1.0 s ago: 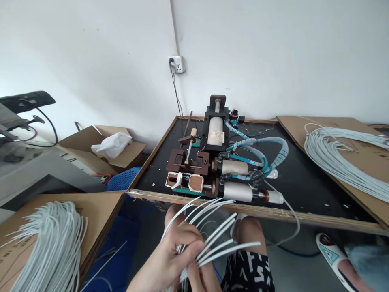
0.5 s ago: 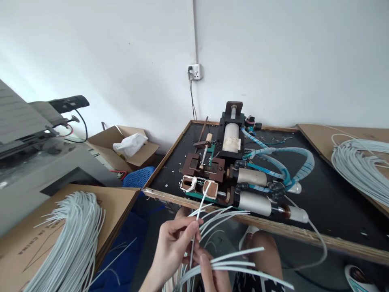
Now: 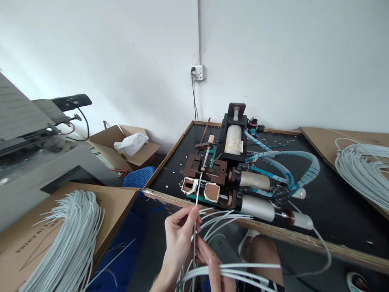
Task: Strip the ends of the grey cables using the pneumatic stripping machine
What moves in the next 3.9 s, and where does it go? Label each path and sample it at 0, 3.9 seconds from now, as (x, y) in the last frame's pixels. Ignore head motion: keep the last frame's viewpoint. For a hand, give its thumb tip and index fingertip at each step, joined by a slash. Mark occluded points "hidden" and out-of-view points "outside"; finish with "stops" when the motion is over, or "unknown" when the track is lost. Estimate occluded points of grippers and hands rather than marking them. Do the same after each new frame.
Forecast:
bundle of grey cables: (210, 269) (205, 284)
right hand: (211, 248)/(194, 234) (225, 248)/(212, 263)

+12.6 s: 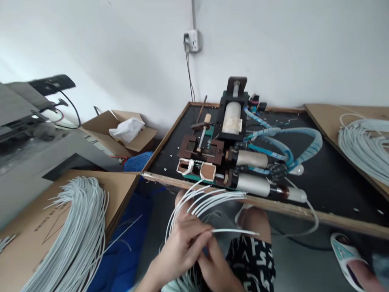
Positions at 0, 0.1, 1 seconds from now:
bundle of grey cables: (188, 235) (190, 231) outside
left hand: (208, 235)/(215, 235) (205, 231)/(212, 225) outside
right hand: (195, 244)/(188, 236) (198, 243)/(191, 239) outside

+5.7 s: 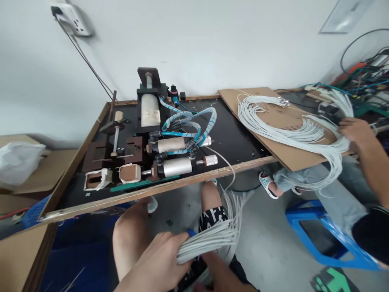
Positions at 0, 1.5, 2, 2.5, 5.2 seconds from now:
bundle of grey cables: (210, 239) (157, 240) (149, 248) (140, 257) hidden
left hand: (186, 257)/(187, 261) (140, 227)/(156, 229) (113, 206)/(124, 210) (117, 200)/(126, 206) (122, 191)/(130, 203)

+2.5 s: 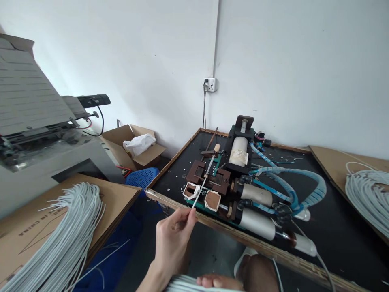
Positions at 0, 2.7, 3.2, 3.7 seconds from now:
bundle of grey cables: (194, 286) hidden hidden outside
left hand: (196, 210)/(197, 219) (202, 206)/(201, 220) (197, 205)/(199, 212) (192, 217)/(195, 216)

